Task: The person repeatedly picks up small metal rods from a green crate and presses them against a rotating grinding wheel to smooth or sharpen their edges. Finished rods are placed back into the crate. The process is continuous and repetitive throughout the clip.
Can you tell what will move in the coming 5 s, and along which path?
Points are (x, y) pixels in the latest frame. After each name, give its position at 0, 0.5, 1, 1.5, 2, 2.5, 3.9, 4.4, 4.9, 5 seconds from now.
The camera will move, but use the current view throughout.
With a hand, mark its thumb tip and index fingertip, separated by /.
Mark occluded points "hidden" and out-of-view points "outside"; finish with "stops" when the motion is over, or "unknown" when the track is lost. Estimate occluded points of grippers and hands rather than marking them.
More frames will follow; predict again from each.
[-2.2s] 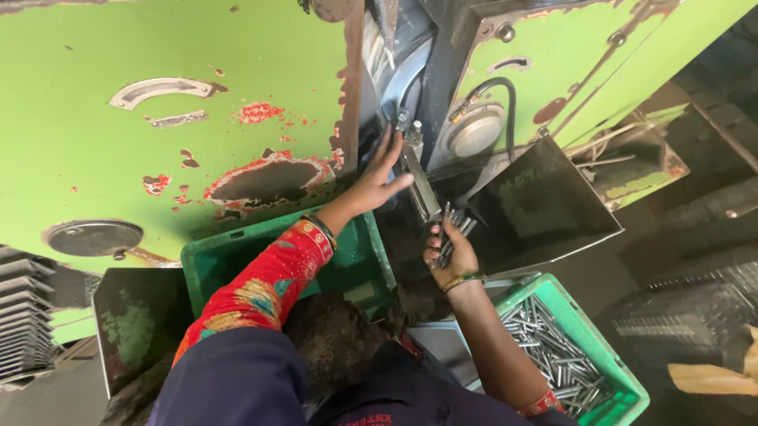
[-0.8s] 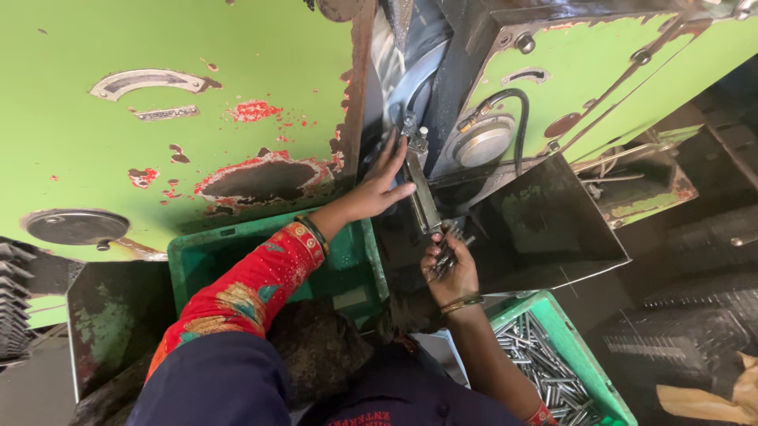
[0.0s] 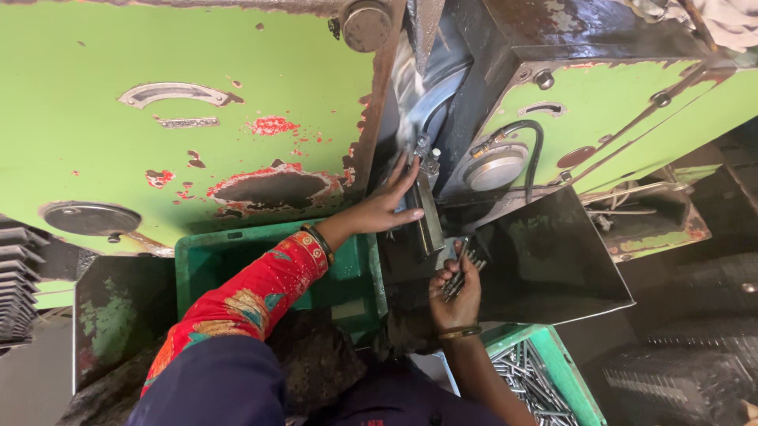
bunch of small metal rods: (461, 271) (450, 267) (446, 272) (458, 266) (460, 266) (446, 262) (449, 259) (441, 258) (452, 263) (453, 265)
left hand: (421, 216)/(418, 157) (422, 220)/(418, 156) (424, 217)/(420, 158) (425, 238)/(417, 158) (423, 211)/(419, 158) (423, 237)/(415, 155) (415, 209)/(412, 156) (415, 221)/(409, 154) (419, 197)/(416, 155) (424, 214)/(417, 155)
right hand: (464, 256)/(460, 246) (440, 265)/(446, 234) (455, 254)/(443, 257) (460, 255)/(461, 248) (463, 258)/(459, 238) (446, 255)/(438, 242) (451, 250)/(442, 262) (432, 255)/(427, 254) (460, 249)/(450, 246) (460, 249)/(450, 243)

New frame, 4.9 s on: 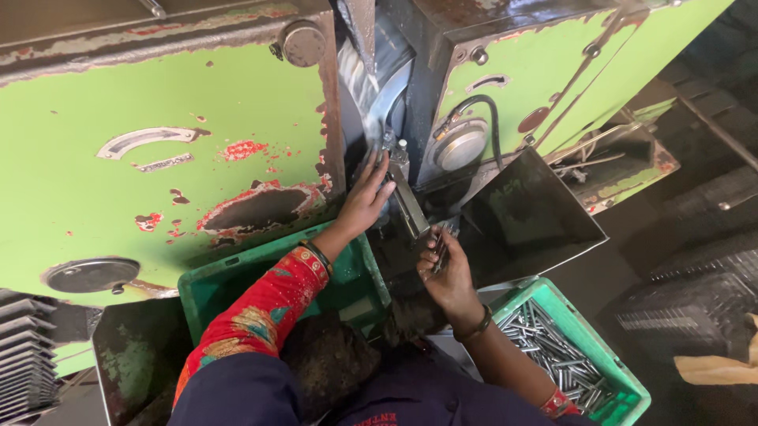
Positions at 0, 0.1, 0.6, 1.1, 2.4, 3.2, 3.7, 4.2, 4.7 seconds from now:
left hand: (396, 190)/(385, 151) (404, 205)/(385, 151) (405, 209)/(387, 150) (400, 198)/(388, 152) (407, 214)/(387, 152) (406, 206)/(388, 151) (400, 194)/(388, 153) (409, 220)/(388, 153) (405, 202)/(389, 153)
right hand: (445, 231)/(435, 231) (446, 231)/(435, 227) (450, 235)/(443, 224) (451, 235)/(437, 240) (458, 236)/(451, 230) (429, 244)/(430, 215) (443, 234)/(436, 221) (437, 238)/(430, 222) (444, 235)/(437, 243)

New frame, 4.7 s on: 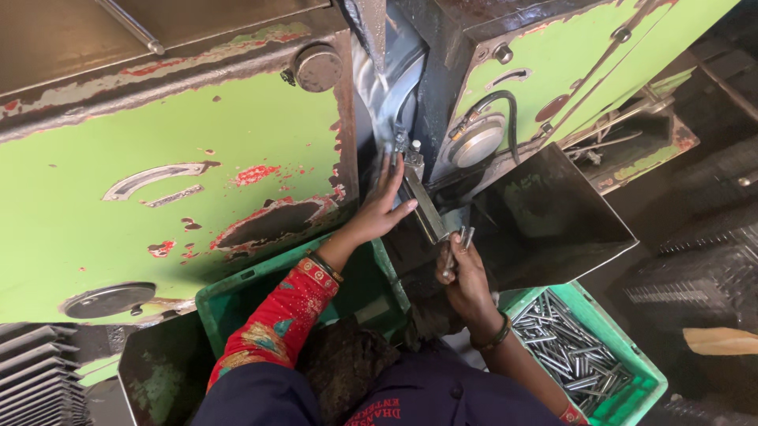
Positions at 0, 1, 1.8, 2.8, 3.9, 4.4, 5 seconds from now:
left hand: (415, 204)/(397, 155) (422, 205)/(400, 154) (420, 206)/(402, 155) (416, 195)/(404, 155) (419, 201)/(404, 154) (426, 220)/(402, 154) (430, 236)/(401, 155)
right hand: (457, 238)/(450, 246) (462, 236)/(450, 221) (460, 238)/(451, 242) (463, 245)/(461, 226) (453, 248)/(446, 219) stops

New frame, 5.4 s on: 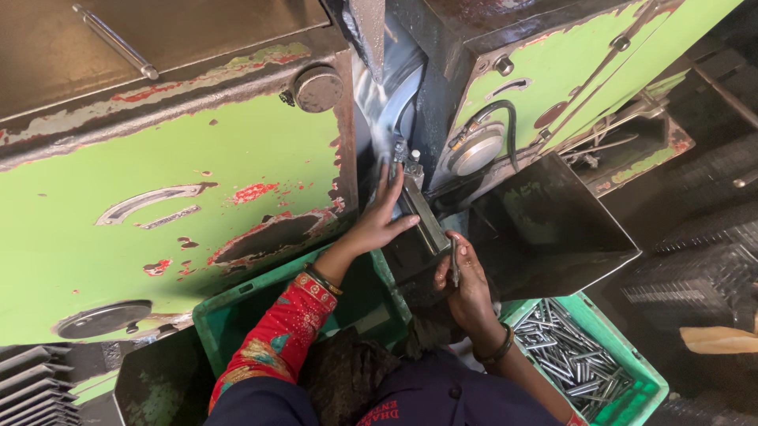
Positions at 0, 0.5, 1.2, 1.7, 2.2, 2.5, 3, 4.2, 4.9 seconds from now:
bunch of small metal rods: (455, 262) (431, 271) (449, 270) (449, 270) hidden hidden hidden hidden hidden
left hand: (417, 220)/(397, 164) (410, 207)/(398, 163) (414, 207)/(397, 164) (420, 226)/(395, 163) (411, 207)/(397, 162) (408, 205)/(397, 161) (407, 199)/(398, 159) (566, 332)/(612, 323) (560, 309)/(591, 288)
right hand: (465, 247)/(446, 233) (456, 252)/(450, 257) (456, 248)/(448, 258) (456, 247)/(447, 257) (458, 244)/(447, 256) (458, 244)/(448, 255) (463, 247)/(453, 255) (552, 404)/(577, 376) (517, 402)/(548, 357)

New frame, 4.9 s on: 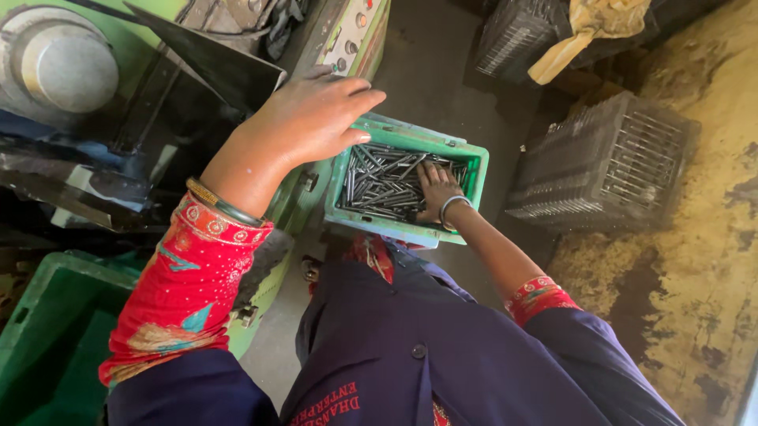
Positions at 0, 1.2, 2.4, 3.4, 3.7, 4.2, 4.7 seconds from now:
bunch of small metal rods: hidden (428, 165) (418, 167) (431, 189) (402, 138) (162, 166) (183, 175)
left hand: (363, 143)/(377, 96) (368, 142)/(379, 107) (371, 141)/(380, 109) (369, 125)/(377, 96) (348, 146)/(356, 112) outside (61, 132)/outside
right hand: (418, 220)/(423, 163) (415, 181)/(409, 175) (406, 162)/(402, 163) (420, 172)/(415, 174) (412, 136)/(386, 124) (158, 159)/(170, 175) (183, 176)/(141, 153)

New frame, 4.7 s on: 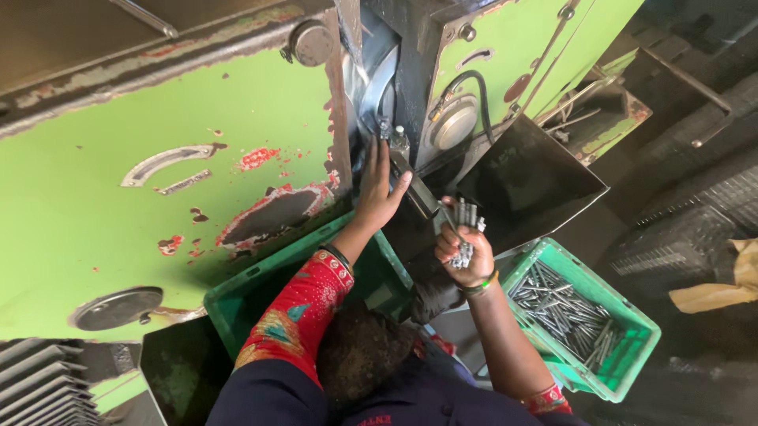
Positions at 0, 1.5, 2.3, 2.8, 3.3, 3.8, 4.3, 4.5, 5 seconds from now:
left hand: (409, 177)/(380, 141) (422, 198)/(389, 137) (424, 207)/(387, 137) (416, 186)/(390, 137) (409, 178)/(391, 138) (409, 177)/(388, 139) (416, 187)/(390, 136) (424, 205)/(388, 137) (419, 191)/(388, 139)
right hand: (465, 232)/(449, 207) (452, 223)/(446, 223) (458, 212)/(451, 200) (459, 213)/(452, 198) (454, 214)/(449, 209) (457, 210)/(455, 212) (452, 220)/(445, 217) (453, 223)/(445, 217) (457, 213)/(451, 209)

